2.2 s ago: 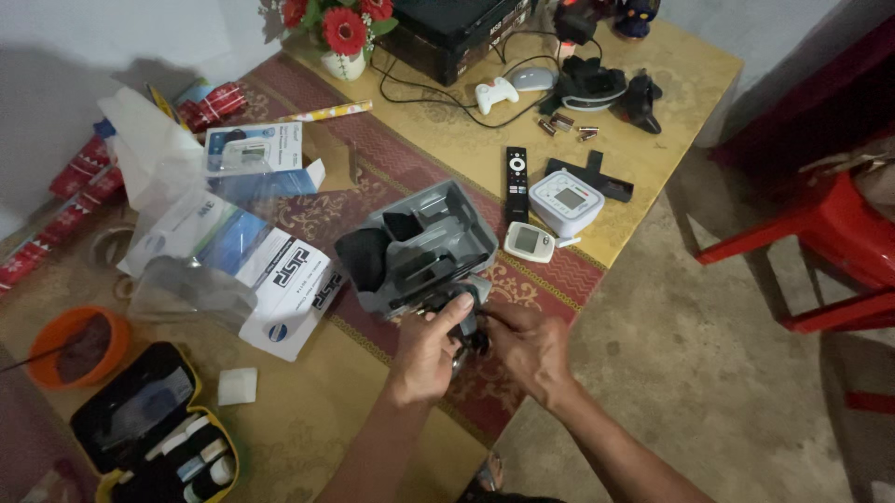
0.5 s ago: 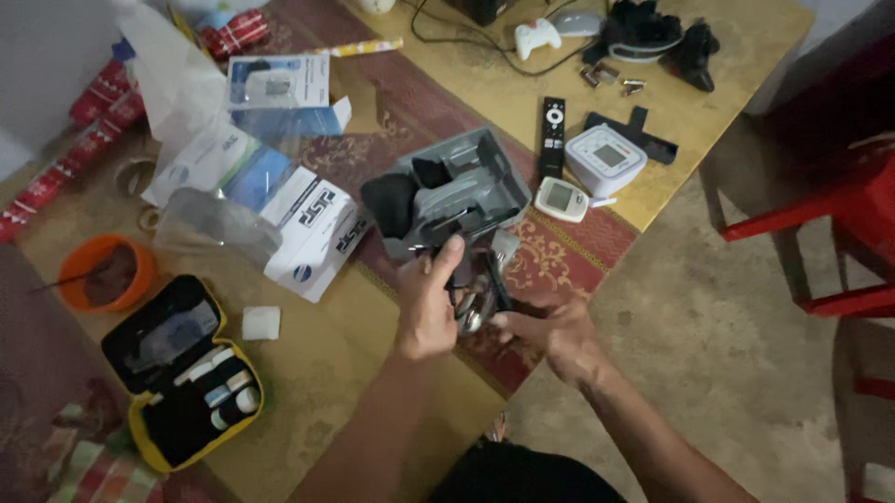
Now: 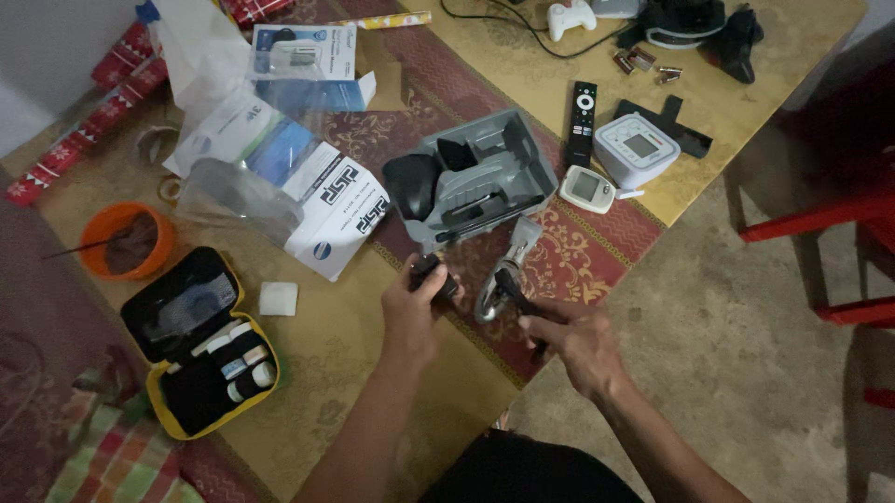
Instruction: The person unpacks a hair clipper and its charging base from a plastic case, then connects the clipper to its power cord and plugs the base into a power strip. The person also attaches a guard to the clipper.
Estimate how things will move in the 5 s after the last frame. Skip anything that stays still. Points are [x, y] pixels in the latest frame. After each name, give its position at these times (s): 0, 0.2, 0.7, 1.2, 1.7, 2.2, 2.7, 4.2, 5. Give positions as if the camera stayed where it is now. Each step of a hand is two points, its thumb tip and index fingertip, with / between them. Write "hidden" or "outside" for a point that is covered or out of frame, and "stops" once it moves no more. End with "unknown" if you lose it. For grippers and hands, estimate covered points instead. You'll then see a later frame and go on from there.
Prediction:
black rounded charging base: [411, 184] [411, 184] [411, 184] [411, 184] [411, 184] [423, 174] [422, 167] [559, 284] [582, 293]
black power adapter with cord: [435, 278] [437, 282] [479, 283] [528, 292] [547, 311] [548, 311] [550, 313] [559, 351] [575, 362]
left hand: [441, 267]/[440, 260] [442, 270]/[446, 264] [478, 280]/[479, 263] [516, 300]/[503, 263] [496, 281]/[486, 245] [444, 204]/[429, 149] [435, 182]/[408, 139] [548, 308]/[527, 250] [569, 338]/[565, 271]
right hand: [526, 323]/[526, 310] [530, 315]/[529, 306] [547, 303]/[545, 281] [564, 295]/[543, 276] [571, 289]/[557, 268] [571, 289]/[560, 266] [573, 289]/[565, 268] [553, 311]/[548, 296] [578, 328]/[571, 296]

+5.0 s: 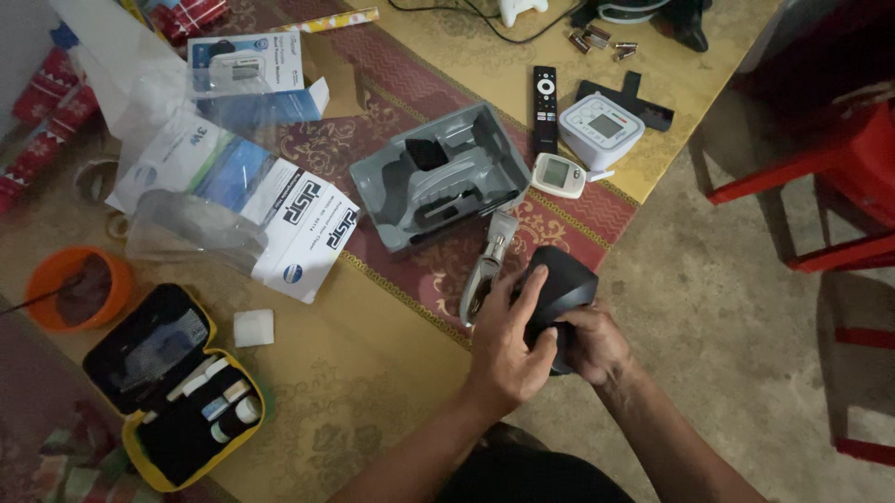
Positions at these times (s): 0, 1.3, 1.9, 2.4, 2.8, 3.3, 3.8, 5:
silver hair clipper: [487, 268] [487, 268] [487, 268] [493, 257] [485, 258] [509, 254] [719, 233] outside
black rounded charging base: [558, 286] [515, 274] [530, 273] [538, 273] [544, 273] [569, 271] [688, 254] [803, 97]
black power adapter with cord: [559, 352] [542, 342] [540, 335] [548, 336] [553, 335] [577, 335] [684, 320] [804, 161]
left hand: [549, 334]/[538, 265] [510, 301]/[508, 268] [490, 293]/[462, 261] [504, 297]/[474, 253] [501, 288]/[486, 267] [519, 296]/[511, 264] [671, 274]/[637, 240] [781, 105]/[756, 65]
right hand: [558, 317]/[549, 284] [529, 296]/[530, 257] [535, 289]/[537, 272] [545, 285]/[543, 270] [555, 285]/[548, 274] [584, 285]/[573, 278] [695, 269]/[689, 271] [808, 116]/[793, 113]

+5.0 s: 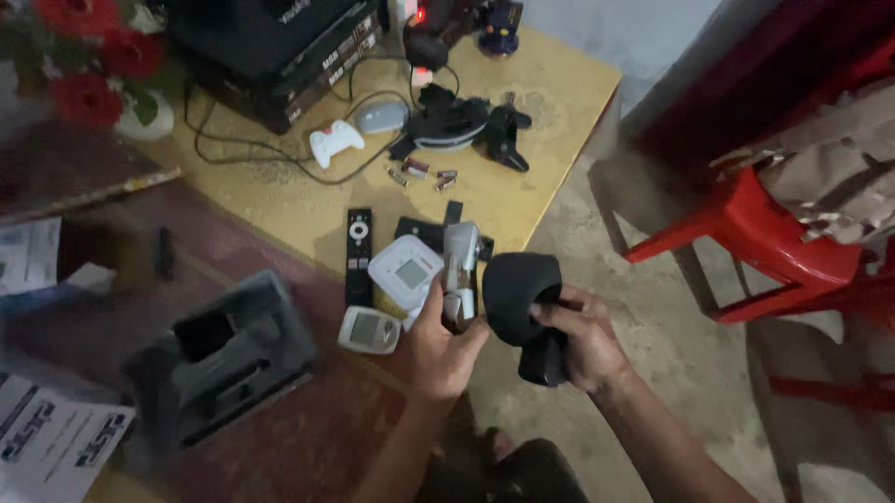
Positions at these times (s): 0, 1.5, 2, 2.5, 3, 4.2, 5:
silver hair clipper: [460, 277] [579, 15] outside outside outside outside outside
black rounded charging base: [520, 296] outside outside outside outside outside outside
black power adapter with cord: [543, 361] [625, 84] [597, 1] outside outside outside outside
left hand: [487, 316]/[465, 266] [572, 77]/[534, 68] outside outside outside/[485, 2] [480, 12]/[458, 25] [474, 12]/[456, 21]
right hand: [539, 309]/[530, 301] [603, 59]/[583, 64] outside outside outside outside outside

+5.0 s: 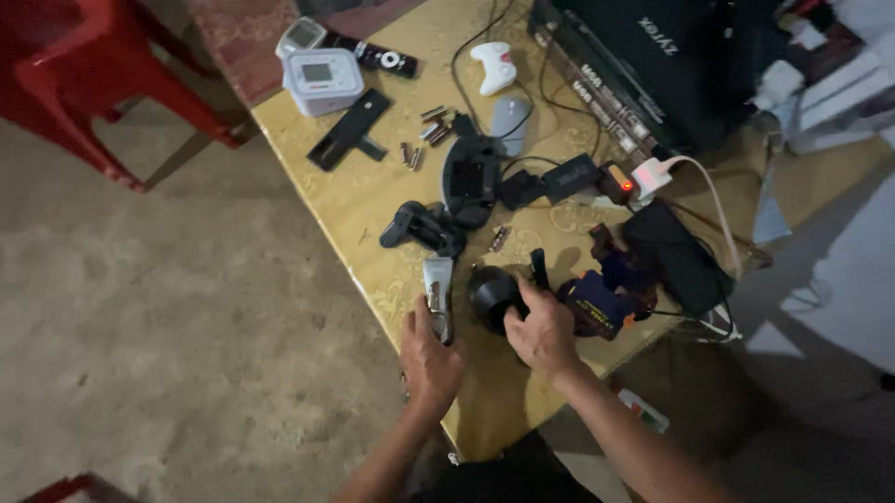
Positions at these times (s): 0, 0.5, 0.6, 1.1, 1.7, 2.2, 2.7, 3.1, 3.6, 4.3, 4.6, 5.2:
silver hair clipper: [439, 298] [429, 306] [424, 306] [411, 318] [408, 307] [418, 288] stops
black rounded charging base: [495, 298] [469, 300] [459, 301] [445, 297] [461, 276] stops
black power adapter with cord: [538, 279] [512, 348] [509, 354] [508, 360] [508, 354] [502, 351] [501, 377] [495, 375] [497, 359] [502, 362] [497, 360] [479, 340]
left hand: [455, 337]/[421, 293] [452, 345]/[420, 298] [456, 340]/[416, 298] [452, 361]/[401, 319] [436, 346]/[400, 316] [460, 285]/[468, 273] [457, 284]/[471, 257] [450, 275]/[453, 245] [442, 261]/[449, 226] [444, 285]/[451, 230] [432, 319]/[449, 252] [476, 322]/[479, 282]
right hand: [509, 306]/[518, 273] [493, 306]/[509, 272] [489, 308]/[509, 273] [487, 319]/[501, 284] [500, 301]/[499, 274] [494, 302]/[488, 271] [481, 330]/[460, 311] [482, 334]/[468, 298] [495, 323]/[488, 296] [493, 329]/[482, 310] [494, 336]/[492, 329] [492, 339]/[489, 320]

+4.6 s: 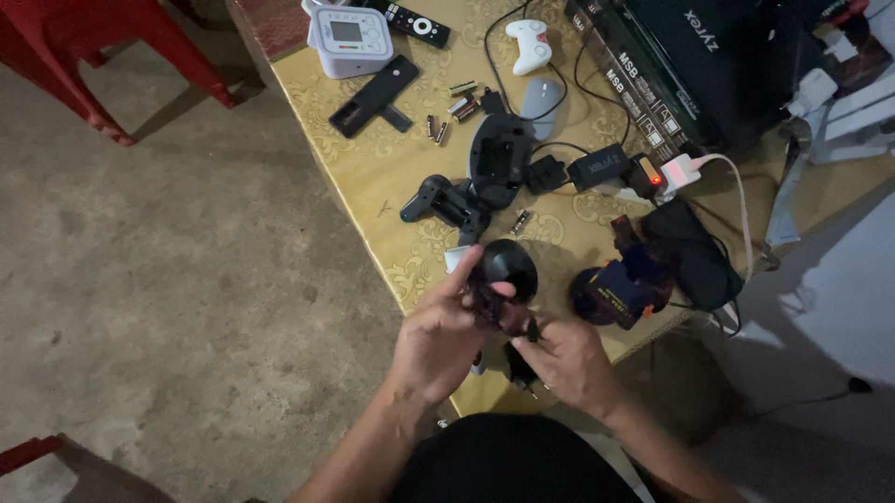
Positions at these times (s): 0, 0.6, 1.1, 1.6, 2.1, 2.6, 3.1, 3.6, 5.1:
silver hair clipper: [459, 272] [459, 272] [459, 272] [459, 272] [459, 272] [459, 272] [459, 272] [454, 299] [405, 361]
black power adapter with cord: [522, 365] [502, 343] [508, 352] [508, 353] [512, 359] [514, 358] [525, 357] [507, 353] [502, 382]
left hand: [460, 317]/[479, 250] [501, 324]/[505, 283] [500, 334]/[505, 289] [495, 330]/[501, 289] [501, 329]/[507, 290] [517, 335]/[511, 286] [499, 352]/[489, 285] [458, 347]/[423, 312] [421, 372]/[441, 354]
right hand: [517, 340]/[515, 333] [515, 343]/[513, 324] [577, 312]/[592, 264] [561, 323]/[564, 283] [549, 344]/[547, 297] [547, 325]/[540, 301] [577, 355]/[555, 334] [522, 383]/[501, 370] [516, 375]/[505, 353]

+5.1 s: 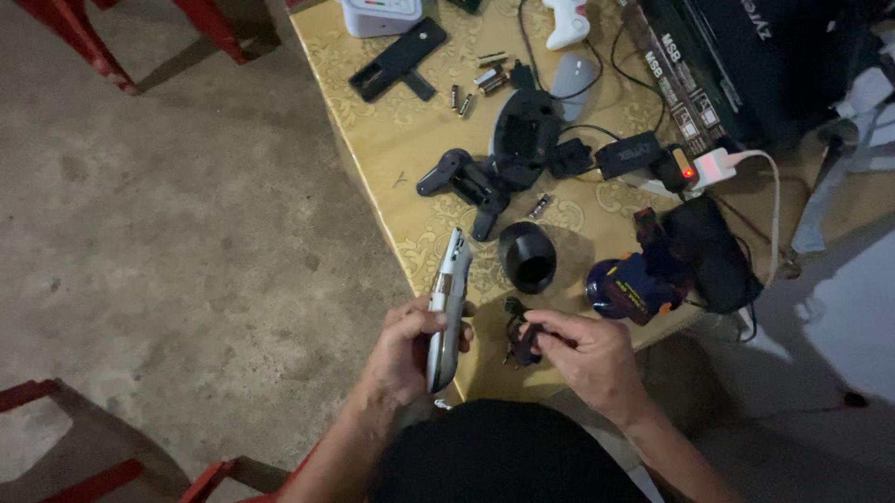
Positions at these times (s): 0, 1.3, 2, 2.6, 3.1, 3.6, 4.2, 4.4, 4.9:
silver hair clipper: [447, 310] [357, 308] [319, 322] [360, 308] [338, 313] [338, 316] [330, 309] [324, 308] [318, 307]
black power adapter with cord: [523, 344] [495, 363] [481, 353] [466, 362] [464, 369] [475, 349] stops
left hand: [441, 324]/[461, 308] [434, 265]/[467, 242] [402, 273]/[450, 240] [403, 255]/[437, 260] [404, 243]/[432, 254] [397, 246]/[433, 256] [404, 249]/[431, 251] [407, 247]/[427, 246] [408, 252]/[409, 236]
right hand: [539, 339]/[529, 315] [540, 326]/[525, 316] [519, 352]/[511, 322] [494, 341]/[493, 313] [527, 325]/[504, 300] [515, 333]/[506, 303] [504, 338]/[496, 308] [500, 341]/[494, 312] [499, 338]/[488, 310]

